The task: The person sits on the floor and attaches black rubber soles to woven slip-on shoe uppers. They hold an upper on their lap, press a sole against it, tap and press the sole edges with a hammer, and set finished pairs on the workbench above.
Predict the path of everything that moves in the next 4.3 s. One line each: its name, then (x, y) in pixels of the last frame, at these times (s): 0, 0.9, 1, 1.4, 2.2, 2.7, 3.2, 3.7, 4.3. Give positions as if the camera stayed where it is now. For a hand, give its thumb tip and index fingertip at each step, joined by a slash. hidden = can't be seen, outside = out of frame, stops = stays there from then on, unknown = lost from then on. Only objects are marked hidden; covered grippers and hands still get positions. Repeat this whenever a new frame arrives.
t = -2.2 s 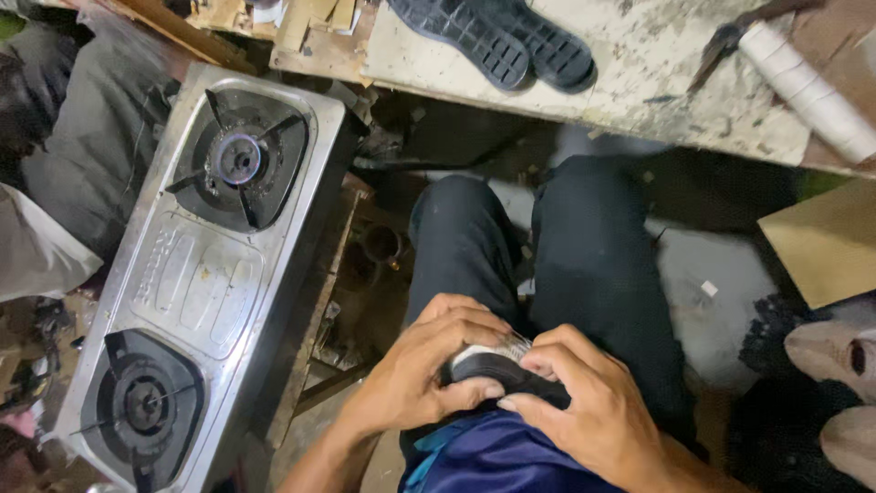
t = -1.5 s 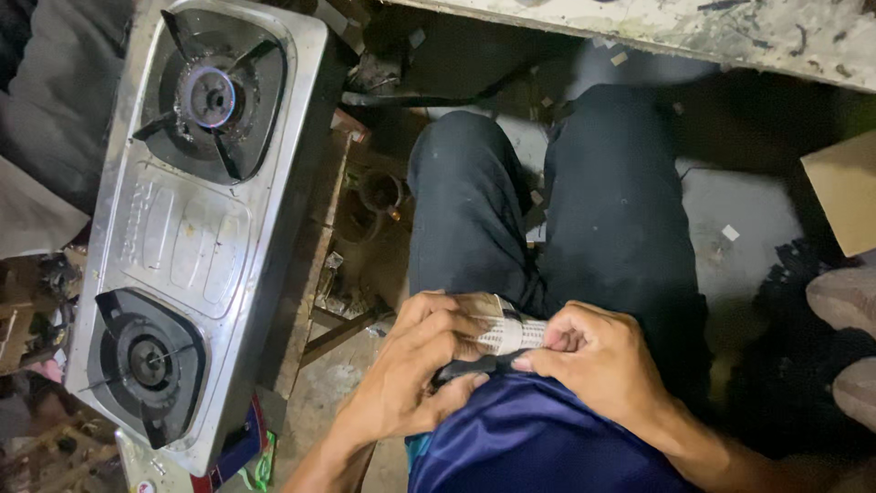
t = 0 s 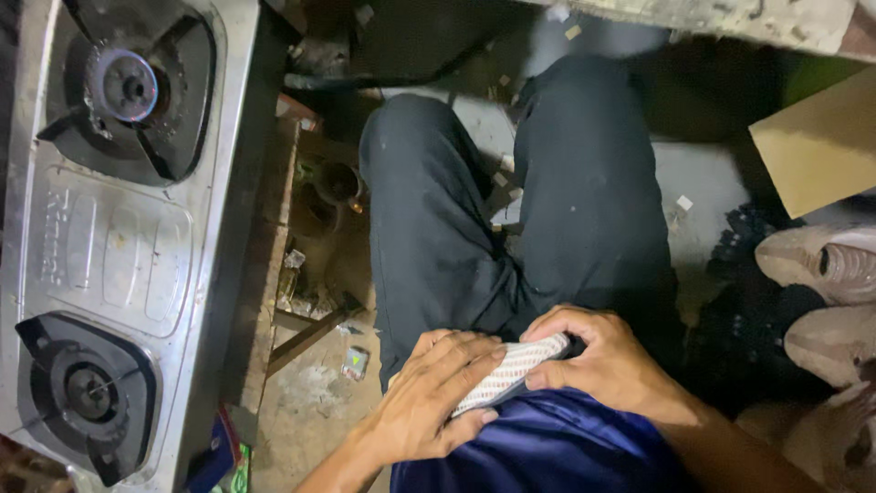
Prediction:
white woven shoe with black sole: (504, 373) (493, 278) (492, 281) (495, 275) (500, 268) stops
left hand: (490, 420)/(502, 355) (447, 272)/(407, 157) (453, 247)/(398, 151) (440, 217)/(433, 172) (494, 190)/(470, 156) (476, 196)/(463, 160) stops
right hand: (536, 380)/(531, 342) (528, 338)/(513, 288) (521, 335)/(527, 286) (525, 322)/(523, 291) (506, 295)/(500, 238) stops

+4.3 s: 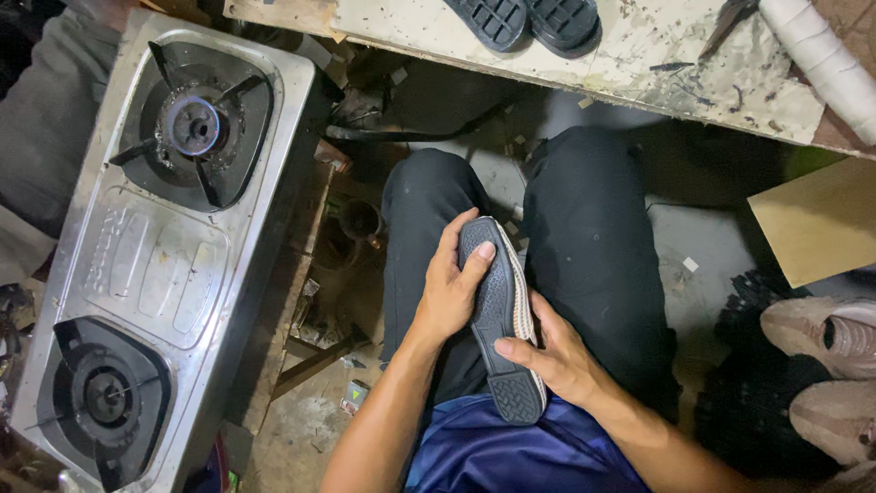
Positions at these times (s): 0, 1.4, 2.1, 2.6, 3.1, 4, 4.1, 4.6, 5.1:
white woven shoe with black sole: (504, 318) (500, 322) (510, 294) (497, 250) (478, 363) (514, 371) (518, 375) (530, 375) (536, 368)
hammer with white wrapped handle: (808, 44) (808, 44) (808, 44) (808, 44) (808, 44) (808, 139) (759, 287) (643, 431) (669, 423)
right hand: (504, 345)/(502, 289) (504, 345)/(504, 287) (520, 324)/(507, 282) (521, 333)/(510, 287) (555, 351)/(538, 327) (807, 167)/(856, 105) (736, 312)/(759, 231) (603, 436)/(601, 404) (632, 433)/(622, 400)

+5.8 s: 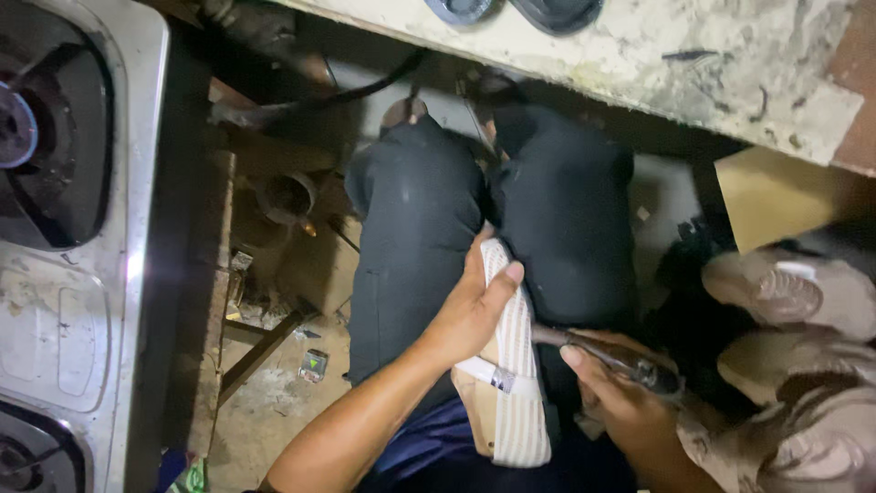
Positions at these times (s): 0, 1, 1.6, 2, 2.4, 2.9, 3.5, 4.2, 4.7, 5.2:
white woven shoe with black sole: (506, 359) (500, 365) (539, 477) outside outside (479, 327) (491, 291) (487, 301) (500, 332) (501, 374)
hammer with white wrapped handle: (613, 373) (630, 460) outside outside (658, 459) (573, 480) (606, 443) (606, 358) (624, 359) (632, 383)
left hand: (514, 271)/(490, 229) (530, 416)/(514, 299) outside/(560, 439) outside/(601, 487) outside (461, 327)/(520, 317) (483, 292)/(521, 295) (474, 305)/(530, 313) (494, 356)/(521, 313) (505, 281)/(508, 265)
right hand: (569, 367)/(568, 343) (564, 423)/(575, 379) outside/(615, 467) outside/(636, 472) (597, 470)/(586, 415) (537, 468)/(560, 428) (548, 425)/(554, 395) (554, 338)/(555, 322) (597, 323)/(575, 310) (607, 347)/(576, 330)

